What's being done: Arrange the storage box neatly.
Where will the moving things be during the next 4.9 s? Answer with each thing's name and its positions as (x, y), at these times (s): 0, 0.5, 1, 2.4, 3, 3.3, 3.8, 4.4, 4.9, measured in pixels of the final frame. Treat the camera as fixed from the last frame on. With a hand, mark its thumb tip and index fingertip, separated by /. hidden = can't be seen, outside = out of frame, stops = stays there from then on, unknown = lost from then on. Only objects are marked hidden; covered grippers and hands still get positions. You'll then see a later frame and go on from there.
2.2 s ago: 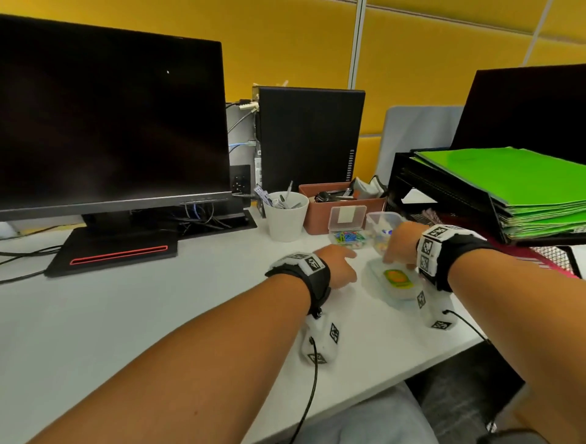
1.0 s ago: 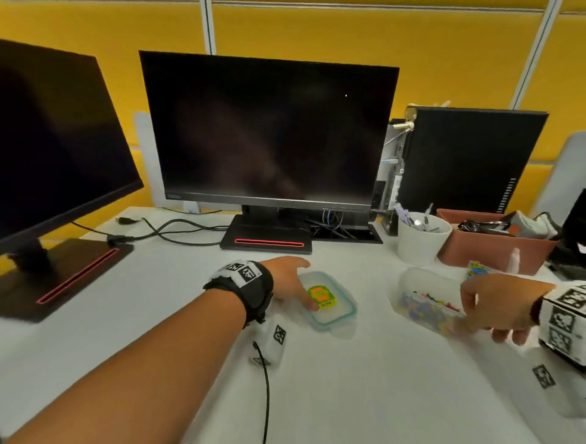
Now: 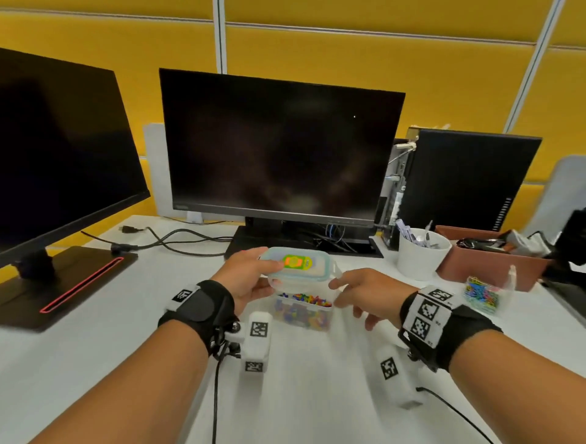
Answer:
clear lid with teal rim and green-orange sticker: (297, 264) (307, 280) (308, 285) (311, 290) (326, 275) (328, 274) (329, 275) (403, 288) (526, 327)
clear tub of colourful push pins: (305, 308) (303, 314) (303, 314) (308, 315) (323, 299) (323, 299) (326, 299) (403, 318) (518, 348)
left hand: (282, 264)/(283, 254) (294, 270)/(294, 262) (288, 272)/(284, 257) (301, 323)/(295, 289) (323, 289)/(310, 279) (334, 279)/(311, 276) (334, 281)/(309, 277) (409, 300)/(381, 286) (486, 287)/(486, 290)
right hand: (333, 301)/(328, 288) (334, 290)/(346, 310) (331, 295)/(341, 296) (318, 326)/(330, 303) (331, 300)/(336, 283) (333, 301)/(340, 290) (335, 293)/(344, 289) (391, 313)/(418, 308) (523, 360)/(550, 344)

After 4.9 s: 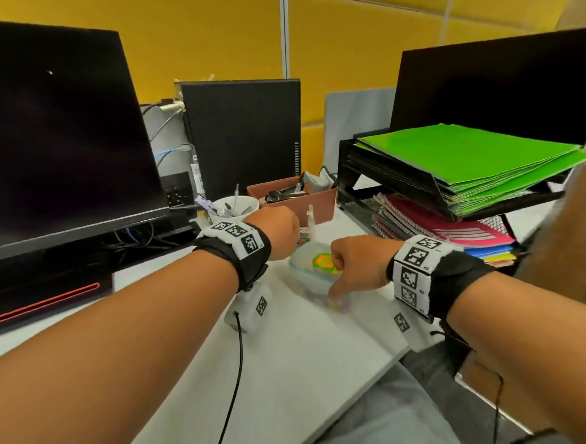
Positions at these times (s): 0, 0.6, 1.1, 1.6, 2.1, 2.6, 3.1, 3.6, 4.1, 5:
clear lid with teal rim and green-orange sticker: (323, 263) (342, 218) (342, 212) stops
clear tub of colourful push pins: (320, 287) (337, 237) (348, 226) stops
small hinged clear box of paper clips: (305, 235) (306, 232) (300, 237) (301, 234) (301, 236) (300, 238) (295, 242) (273, 258) (252, 268) (268, 269)
left hand: (291, 237)/(294, 239) (308, 237)/(303, 210) (298, 247)/(288, 244) (288, 241)/(283, 243) (293, 256)/(293, 251) (284, 256)/(284, 238) (280, 261)/(280, 235) (269, 252)/(262, 245) (249, 262)/(248, 247) (269, 278)/(252, 259)
right hand: (327, 293)/(342, 268) (328, 237)/(348, 220) (306, 244)/(303, 245) (307, 252)/(304, 248) (315, 254)/(306, 251) (312, 249)/(306, 243) (305, 259)/(299, 250) (305, 247)/(300, 234) (294, 240)/(297, 244) (291, 266)/(296, 264)

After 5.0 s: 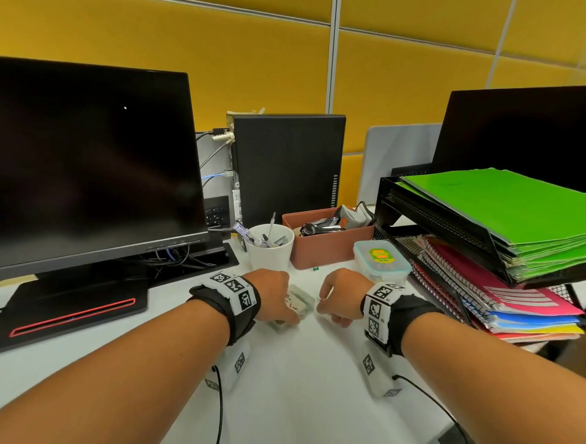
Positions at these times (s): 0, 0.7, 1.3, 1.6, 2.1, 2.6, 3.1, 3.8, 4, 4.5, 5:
small hinged clear box of paper clips: (297, 305) (294, 306) (289, 307) stops
red push pin: hidden hidden hidden (283, 304) (283, 304) (283, 304) (283, 304) (288, 297) (290, 294) (293, 289) hidden
left hand: (299, 318)/(283, 295) (291, 330)/(287, 296) (290, 326)/(284, 282) (285, 316)/(272, 274) (279, 314)/(272, 275) (278, 313)/(271, 274) (274, 312)/(269, 275) (273, 312)/(268, 275) (273, 312)/(268, 275) (282, 313)/(274, 274) (277, 313)/(271, 275)
right hand: (322, 307)/(327, 304) (294, 309)/(305, 307) (315, 303)/(316, 305) (348, 286)/(345, 287) (321, 300)/(331, 302) (327, 269)/(327, 263) (321, 274)/(322, 271) (283, 304)/(277, 306) (282, 304)/(279, 307) (299, 283)/(296, 282) (291, 287)/(291, 287)

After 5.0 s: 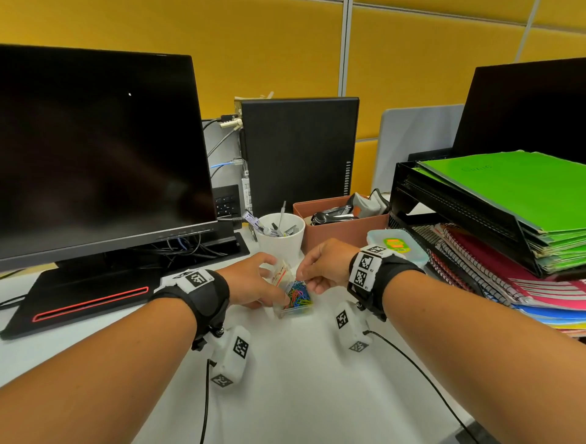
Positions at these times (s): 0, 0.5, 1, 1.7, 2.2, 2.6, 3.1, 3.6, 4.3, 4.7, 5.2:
clear lid with teal rim and green-orange sticker: (396, 245) (396, 245) (396, 245) (407, 246) (411, 255) (371, 285) (333, 300) (334, 303) (334, 310) (325, 302) (324, 298)
clear tub of colourful push pins: (409, 263) (409, 263) (409, 263) (407, 270) (407, 280) (367, 313) (331, 331) (329, 334) (330, 339) (324, 329) (323, 326)
small hinged clear box of paper clips: (296, 298) (298, 295) (308, 294) hidden hidden hidden (336, 335) stops
left hand: (287, 303)/(281, 265) (305, 313)/(290, 271) (308, 305)/(294, 265) (389, 245)/(372, 256) (381, 263)/(374, 265) (339, 292)/(332, 290) (316, 277)/(304, 302) (323, 280)/(306, 296) (312, 295)/(280, 335) (304, 287)/(284, 320) (301, 278)/(286, 299)
right hand: (301, 277)/(302, 277) (330, 274)/(327, 273) (324, 296)/(310, 293) (406, 318)/(399, 321) (424, 304)/(418, 303) (405, 294)/(405, 308) (347, 295)/(365, 309) (348, 299)/(354, 308) (347, 279)/(364, 298) (345, 274)/(354, 304) (342, 272)/(365, 300)

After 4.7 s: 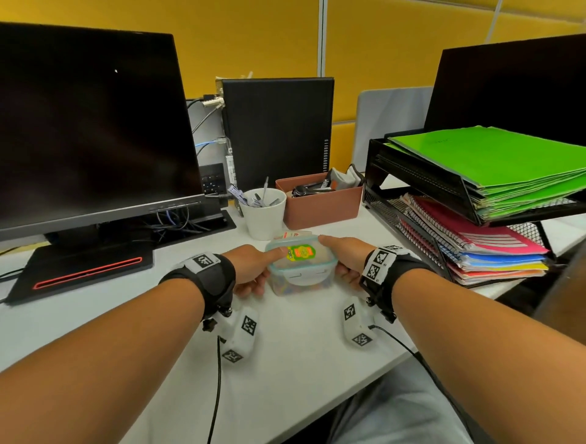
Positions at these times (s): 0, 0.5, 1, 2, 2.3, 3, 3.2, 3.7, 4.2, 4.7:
clear lid with teal rim and green-orange sticker: (301, 254) (301, 251) (268, 214) (296, 229) (300, 248) (304, 250) (304, 250) (313, 249) (342, 242) (343, 243)
clear tub of colourful push pins: (302, 279) (301, 278) (300, 273) (300, 273) (300, 273) (304, 276) (302, 276) (308, 277) (334, 266) (336, 267)
left hand: (285, 247)/(268, 278) (282, 240)/(270, 261) (235, 183)/(247, 198) (263, 217)/(265, 237) (280, 239)/(263, 259) (295, 252)/(287, 253) (308, 273)/(290, 253) (323, 277)/(301, 251) (350, 271)/(330, 244) (340, 272)/(333, 242)
right hand: (322, 235)/(329, 260) (318, 233)/(339, 257) (315, 194)/(317, 230) (324, 233)/(333, 235) (326, 250)/(339, 254) (317, 253)/(322, 251) (315, 278)/(321, 251) (318, 257)/(322, 249) (343, 259)/(341, 241) (344, 273)/(349, 245)

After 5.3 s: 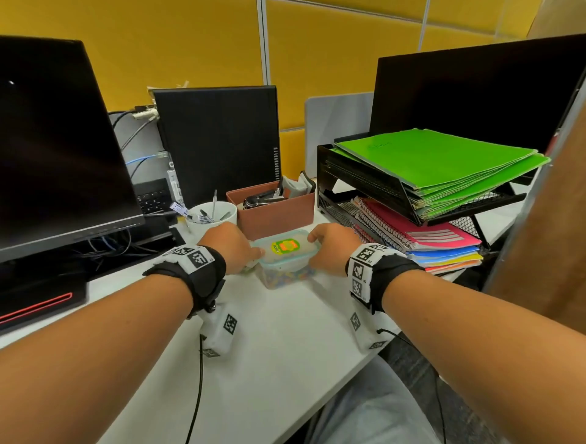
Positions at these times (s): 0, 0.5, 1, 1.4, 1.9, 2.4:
clear lid with teal rim and green-orange sticker: (286, 247) (287, 247) (299, 240) (297, 226) (293, 220) (292, 219)
clear tub of colourful push pins: (287, 272) (289, 271) (298, 263) (298, 247) (293, 239) (291, 239)
small hinged clear box of paper clips: (252, 262) (253, 257) (255, 253) (256, 250) (270, 241) (270, 242)
left hand: (264, 249)/(245, 256) (264, 252)/(261, 251) (284, 247)/(273, 238) (253, 265)/(253, 245) (257, 252)/(266, 237) (259, 255)/(265, 238)
right hand: (311, 262)/(307, 240) (301, 254)/(310, 240) (294, 260)/(298, 241) (301, 247)/(301, 225) (300, 238)/(300, 222) (296, 238)/(297, 221)

